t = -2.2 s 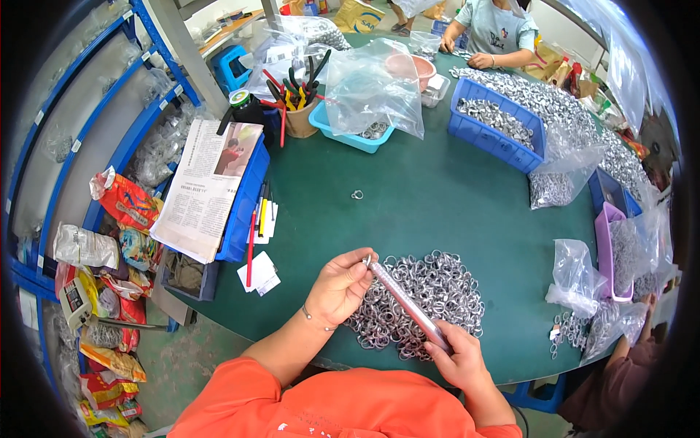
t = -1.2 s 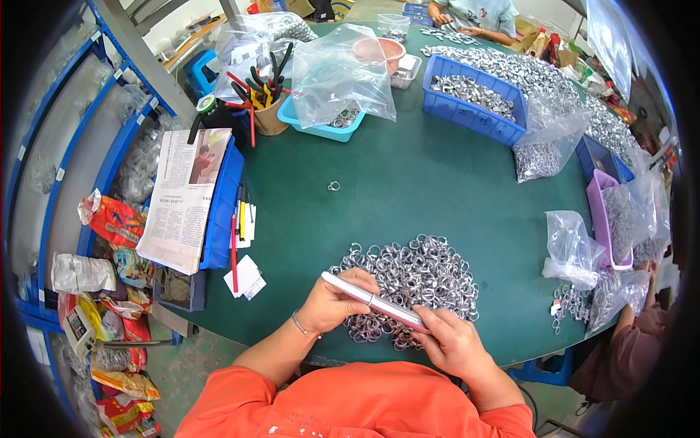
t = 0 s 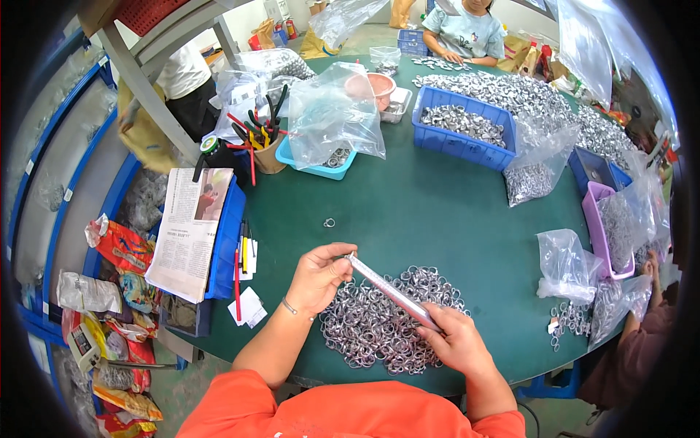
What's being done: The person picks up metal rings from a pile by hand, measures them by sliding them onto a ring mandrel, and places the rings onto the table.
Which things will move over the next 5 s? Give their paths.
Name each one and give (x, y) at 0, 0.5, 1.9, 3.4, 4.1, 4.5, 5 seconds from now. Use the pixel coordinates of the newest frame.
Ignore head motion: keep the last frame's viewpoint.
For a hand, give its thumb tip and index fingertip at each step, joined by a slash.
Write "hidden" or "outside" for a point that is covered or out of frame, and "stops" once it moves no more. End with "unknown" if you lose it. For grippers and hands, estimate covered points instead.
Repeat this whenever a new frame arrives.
tapered metal ring mandrel: (395, 295) (373, 294) (459, 239) (416, 283) (429, 275) (433, 277) (437, 282)
silver metal ring: (350, 255) (365, 289) (385, 210) stops
silver metal ring: hidden hidden (384, 278) (395, 327) stops
left hand: (344, 260)/(352, 246) (365, 297)/(368, 281) (381, 280)/(381, 273) (384, 326)/(391, 323) (382, 326)/(389, 320) (385, 331)/(388, 321) (383, 336)/(387, 328)
right hand: (423, 329)/(426, 305) (412, 326)/(413, 299) (461, 283)/(466, 265) (400, 339)/(415, 311) (401, 336)/(418, 304) (402, 338)/(417, 305) (408, 339)/(423, 309)

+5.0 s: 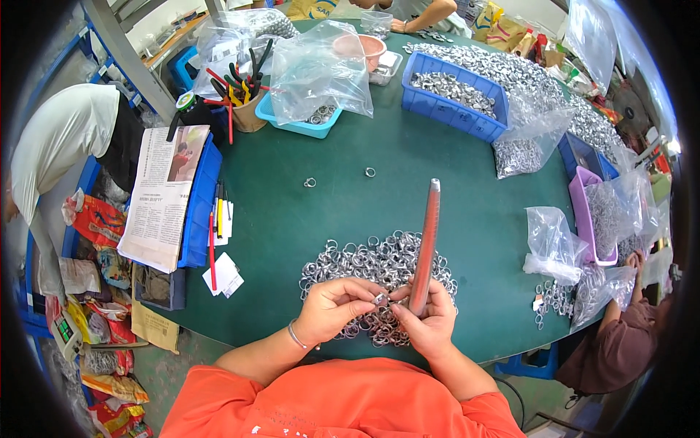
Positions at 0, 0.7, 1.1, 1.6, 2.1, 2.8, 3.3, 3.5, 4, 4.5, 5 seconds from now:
tapered metal ring mandrel: (427, 250) (371, 284) (360, 281) (357, 287) (363, 293) (374, 282) (435, 272) (426, 270) (415, 240) (432, 238) (428, 243)
silver metal ring: (381, 299) (320, 242) (334, 263) (341, 276) (335, 276) (328, 252) (307, 180) stops
silver metal ring: hidden hidden hidden hidden hidden hidden hidden hidden (380, 281) (390, 295) (388, 298)
left hand: (369, 306)/(373, 297) (315, 249)/(322, 235) (334, 272)/(338, 253) (346, 295)/(349, 271) (340, 290)/(341, 271) (339, 268)/(338, 250) (307, 186)/(302, 175) (338, 241)/(330, 235) (371, 281)/(371, 270) (375, 301)/(378, 294) (379, 307)/(383, 299)
right hand: (395, 309)/(412, 277) (401, 322)/(402, 296) (395, 317)/(397, 289) (398, 318)/(399, 289) (396, 326)/(393, 295) (410, 317)/(412, 291) (449, 311)/(456, 287) (440, 308)/(448, 284) (396, 301)/(405, 282) (399, 302)/(411, 279) (392, 305)/(407, 283)

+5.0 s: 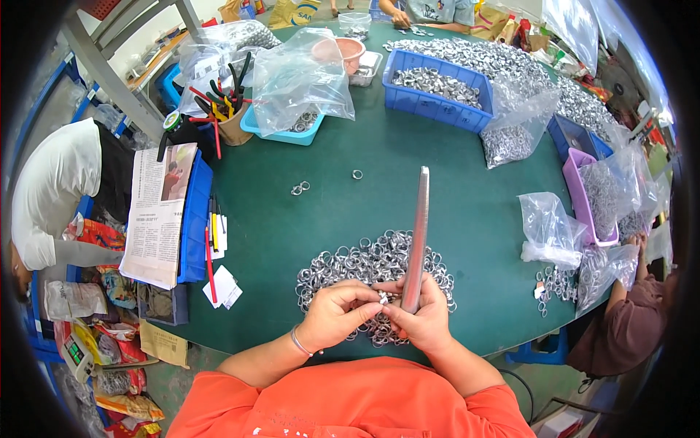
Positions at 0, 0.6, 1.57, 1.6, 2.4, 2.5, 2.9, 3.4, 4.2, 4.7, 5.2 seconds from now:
tapered metal ring mandrel: (418, 241) (417, 241) (419, 246) (413, 248) (355, 293) (354, 295) (358, 296) (412, 270) (437, 271) (422, 234) (433, 244)
silver metal ring: (383, 299) (380, 298) (358, 273) (353, 267) (347, 290) (350, 294) (350, 291) (340, 193) (353, 180) stops
left hand: (374, 308)/(378, 300) (374, 307)/(374, 300) (349, 279)/(355, 273) (343, 271)/(349, 265) (347, 302)/(351, 283) (350, 307)/(354, 288) (354, 304)/(356, 286) (349, 203)/(347, 190) (359, 240)/(363, 237) (383, 283)/(383, 282) (386, 302)/(389, 293)
right hand: (387, 305)/(400, 282) (389, 304)/(403, 286) (394, 301)/(405, 283) (396, 302)/(404, 283) (392, 327)/(391, 297) (391, 328)/(390, 298) (391, 328)/(388, 299) (430, 310)/(432, 285) (444, 308)/(450, 288) (395, 300)/(413, 270) (400, 307)/(414, 273)

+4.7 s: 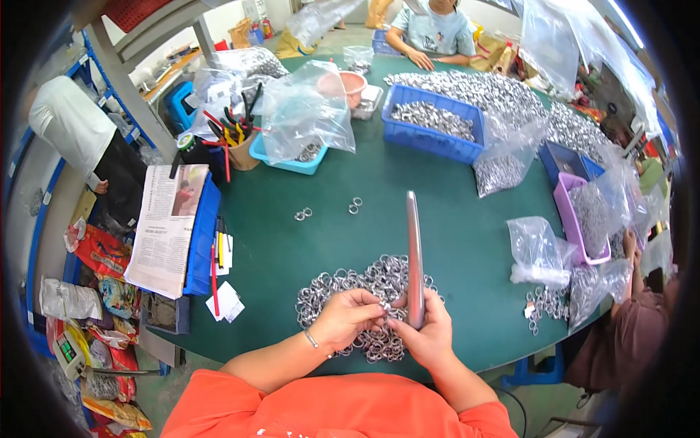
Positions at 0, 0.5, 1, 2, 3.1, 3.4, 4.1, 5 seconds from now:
tapered metal ring mandrel: (416, 261) (425, 269) (424, 270) (403, 288) (360, 313) (358, 319) (434, 300) (409, 291)
silver metal ring: (386, 308) (389, 317) (385, 310) (343, 276) (356, 307) (352, 312) (345, 205) (349, 204)
left hand: (379, 305)/(379, 304) (381, 322)/(384, 314) (375, 318)/(377, 305) (344, 285)/(340, 275) (354, 320)/(359, 300) (352, 327)/(359, 308) (342, 209)/(344, 200) (358, 291)/(363, 287)
right hand: (390, 320)/(407, 293) (394, 327)/(408, 296) (393, 323)/(409, 296) (401, 329)/(411, 302) (393, 346)/(392, 317) (390, 349)/(388, 319) (439, 336)/(446, 311) (411, 334)/(419, 312)

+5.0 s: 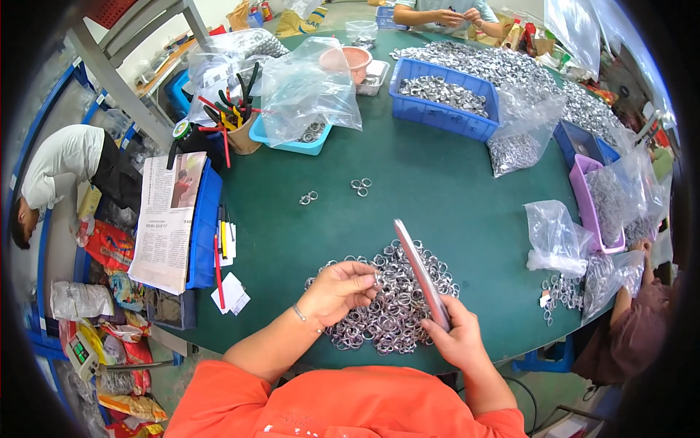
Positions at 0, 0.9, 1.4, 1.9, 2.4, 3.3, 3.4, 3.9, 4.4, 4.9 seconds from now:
tapered metal ring mandrel: (422, 276) (430, 254) (432, 258) (413, 271) (377, 298) (399, 291) (415, 289) (429, 285) (411, 283) (419, 253)
silver metal ring: (377, 280) (389, 306) (391, 308) (361, 278) (335, 267) (316, 218) (297, 198) (308, 196) stops
silver metal ring: hidden hidden hidden hidden hidden hidden hidden hidden (361, 279) (388, 310)
left hand: (368, 277)/(374, 272) (375, 301)/(383, 301) (384, 315)/(384, 300) (354, 282)/(355, 276) (331, 276)/(328, 256) (322, 224)/(321, 212) (303, 204)/(299, 191) (323, 217)/(318, 214) (349, 273)/(355, 275) (374, 301)/(382, 300)
right hand: (424, 322)/(433, 299) (398, 315)/(414, 285) (398, 314)/(416, 288) (405, 321)/(416, 294) (403, 333)/(406, 304) (415, 327)/(419, 301) (428, 325)/(433, 299) (436, 322)/(443, 299) (417, 329)/(425, 305) (398, 316)/(410, 281)

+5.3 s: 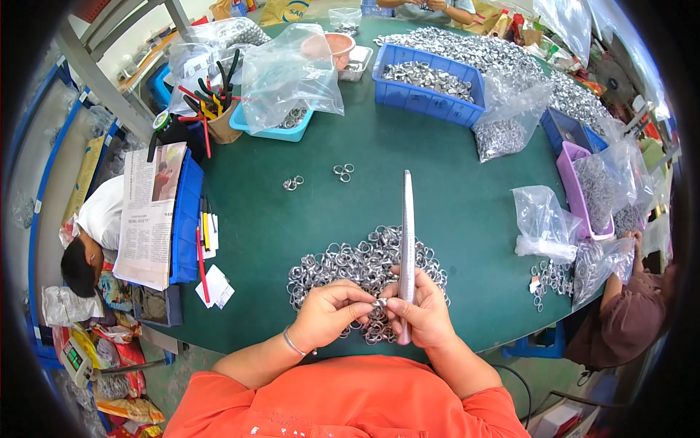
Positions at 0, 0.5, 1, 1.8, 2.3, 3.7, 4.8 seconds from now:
tapered metal ring mandrel: (408, 250) (408, 247) (402, 250) (416, 244) (429, 243) (373, 282) (345, 294)
silver metal ring: (381, 302) (382, 307) (382, 308) (379, 303) (376, 302) (323, 245) (360, 302)
left hand: (367, 306)/(373, 301) (372, 312)/(374, 304) (375, 316)/(375, 310) (370, 311)/(369, 309) (366, 303)/(373, 302) (311, 249)/(312, 244) (357, 316)/(364, 294)
right hand: (390, 301)/(395, 269) (386, 305)/(395, 271) (385, 304)/(392, 274) (387, 303)/(400, 272) (390, 304)/(406, 271) (392, 321)/(394, 291) (381, 329)/(381, 296)

